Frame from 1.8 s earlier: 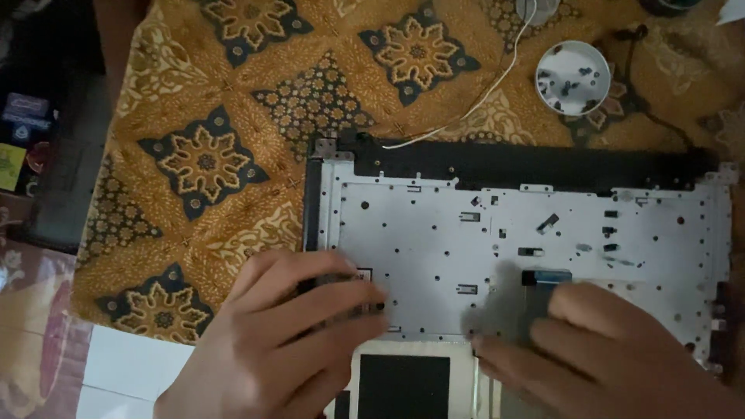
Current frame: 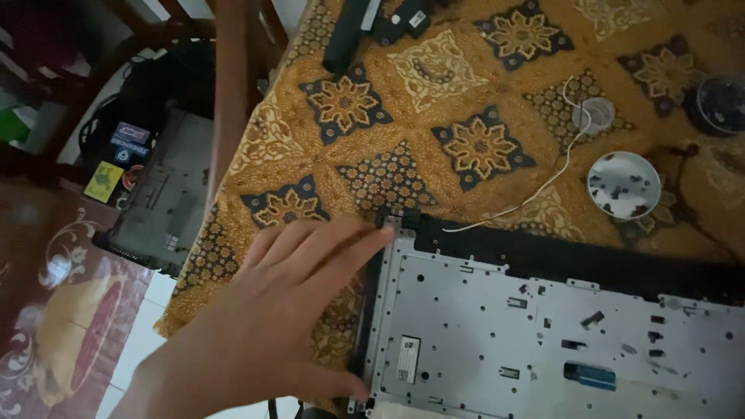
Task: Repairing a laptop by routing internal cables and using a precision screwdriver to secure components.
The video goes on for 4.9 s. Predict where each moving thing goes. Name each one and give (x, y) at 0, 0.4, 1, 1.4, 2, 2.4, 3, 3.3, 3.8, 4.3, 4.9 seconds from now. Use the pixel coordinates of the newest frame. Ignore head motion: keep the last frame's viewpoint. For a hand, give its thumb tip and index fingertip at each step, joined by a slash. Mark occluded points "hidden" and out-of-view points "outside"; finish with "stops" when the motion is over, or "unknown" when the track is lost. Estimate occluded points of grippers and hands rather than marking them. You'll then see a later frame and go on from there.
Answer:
laptop chassis with silver plate: (559, 355) (558, 352) (520, 364) (495, 354) (542, 357) (554, 339) (524, 332) stops
black display cable: (687, 212) (687, 212) (687, 212) (687, 212) (684, 195) hidden hidden hidden (715, 401) outside (742, 400)
left hand: (374, 393)/(393, 233) (378, 408)/(400, 225) (368, 407)/(403, 272) (361, 351)/(381, 286) (719, 281)/outside outside (708, 345)/(735, 299) outside/(742, 330) (729, 300)/outside (725, 263)/outside (709, 256)/outside

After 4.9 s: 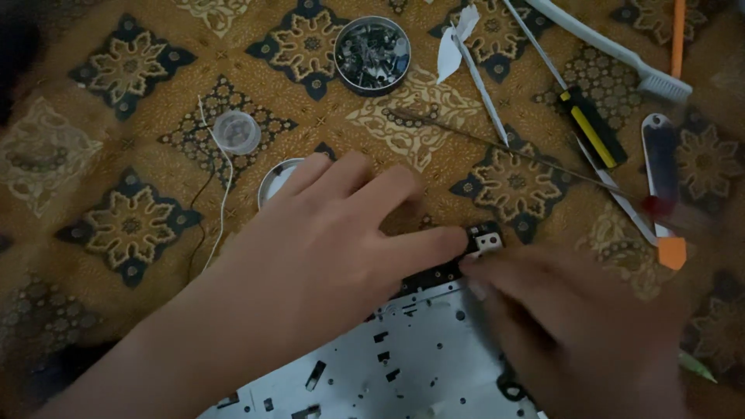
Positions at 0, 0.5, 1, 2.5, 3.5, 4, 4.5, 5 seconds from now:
green precision screwdriver: (687, 360) (687, 360) (687, 360) hidden (591, 257) (588, 252) (587, 249) (584, 246)
left hand: (401, 242)/(459, 239) (410, 247)/(462, 245) (397, 237)/(461, 233) (450, 301)/(439, 284) (451, 272)/(459, 270) (462, 281)/(462, 277) (469, 293)/(465, 266) (466, 297)/(455, 278)
right hand: (487, 289)/(472, 262) (476, 288)/(457, 257) (472, 297)/(456, 267) unknown

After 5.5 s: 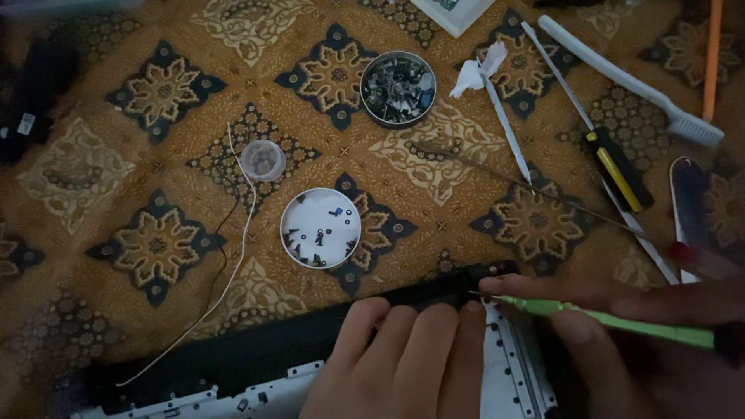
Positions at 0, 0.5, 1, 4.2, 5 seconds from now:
green precision screwdriver: (611, 320) (585, 371) (650, 305) (601, 320) (641, 340)
black display cable: hidden hidden (426, 383) hidden outside
left hand: (486, 335)/(478, 300) (465, 335)/(470, 329) (445, 326)/(465, 303) unknown
right hand: (563, 306)/(531, 268) (580, 362)/(508, 310) (618, 295)/(619, 317) (552, 316)/(555, 283) (579, 309)/(574, 312)

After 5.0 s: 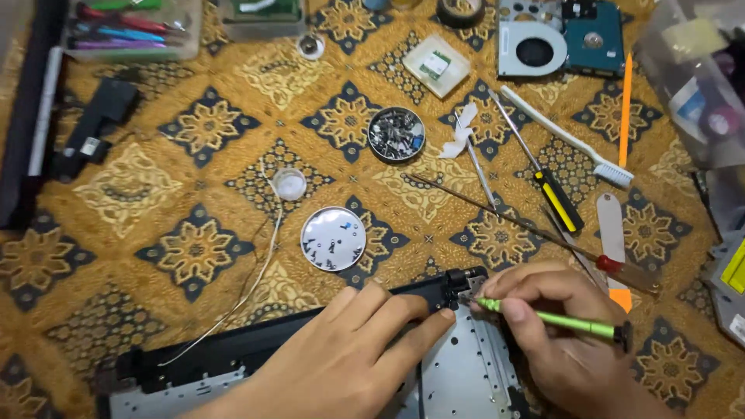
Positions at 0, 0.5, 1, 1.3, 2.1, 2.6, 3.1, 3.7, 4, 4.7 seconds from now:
green precision screwdriver: (553, 319) (528, 353) (542, 325) (541, 320) (533, 331) (549, 308) (533, 330) (541, 316) (531, 327) (543, 312)
black display cable: (420, 378) (434, 356) (441, 319) (443, 322) (440, 345) (456, 339) (452, 338) (427, 331) (425, 324) (445, 320)
left hand: (414, 351)/(447, 314) (416, 344)/(451, 309) (422, 349)/(443, 329) (427, 352)/(445, 336) (428, 360)/(445, 343) (413, 357)/(411, 363) (425, 358)/(431, 354) (394, 333)/(413, 346) (390, 340)/(415, 338) (421, 354)/(439, 335)
right hand: (512, 298)/(510, 302) (495, 332)/(487, 322) (504, 307)/(509, 302) (508, 305)/(504, 302) (500, 322)/(494, 315) (505, 300)/(502, 302) (491, 316)/(486, 310) (500, 292)/(496, 302) (491, 308)/(485, 306) (502, 291)/(494, 295)

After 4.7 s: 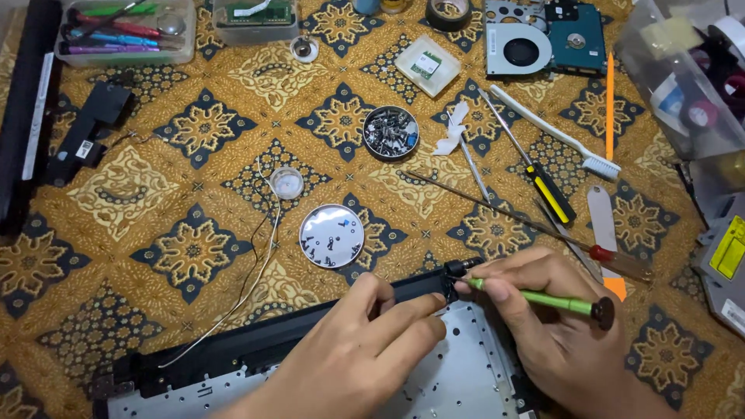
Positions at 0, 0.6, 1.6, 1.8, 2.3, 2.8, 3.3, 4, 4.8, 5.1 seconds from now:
green precision screwdriver: (538, 298) (519, 314) (579, 300) (572, 284) (499, 341) (499, 354) (476, 366) (597, 293) (574, 297) (520, 361)
black display cable: (442, 307) (438, 310) (439, 303) (439, 301) (432, 292) (439, 319) (441, 305) (436, 294) (420, 310) (420, 311)
left hand: (419, 341)/(437, 325) (416, 336)/(442, 326) (407, 319)/(431, 297) (407, 312)/(428, 296) (407, 293)/(423, 286) (430, 367)/(419, 375) (426, 327)/(433, 316) (417, 321)/(429, 308) (386, 310)/(406, 307) (401, 329)/(410, 318)
right hand: (497, 279)/(489, 284) (482, 295)/(472, 292) (541, 292)/(517, 298) (528, 286)/(517, 303) (481, 335)/(462, 313) (493, 357)/(454, 298) (481, 344)/(453, 301) (557, 297)/(517, 278) (533, 292)/(511, 298) (472, 347)/(442, 321)

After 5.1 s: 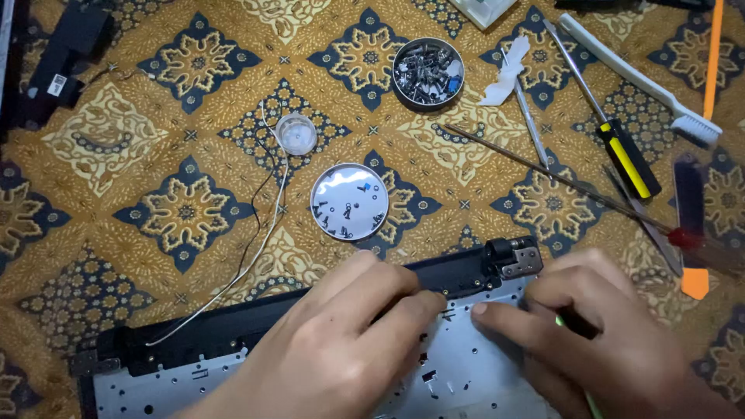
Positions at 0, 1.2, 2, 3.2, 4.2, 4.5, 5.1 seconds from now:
green precision screwdriver: (576, 367) (565, 399) (550, 343) (542, 415) (560, 412) (563, 410) (559, 394)
black display cable: (452, 298) (452, 304) (408, 310) (381, 323) (422, 328) (411, 329) (417, 325)
left hand: (432, 322)/(441, 308) (409, 340)/(434, 313) (350, 328)/(384, 309) (335, 334)/(348, 297) (375, 390)/(395, 374) (403, 360)/(390, 338) (400, 338)/(390, 340)
right hand: (512, 343)/(477, 310) (499, 334)/(479, 293) (494, 333)/(457, 301) (473, 318)/(436, 290) (478, 323)/(451, 293) (489, 330)/(454, 298) (482, 342)/(451, 296)

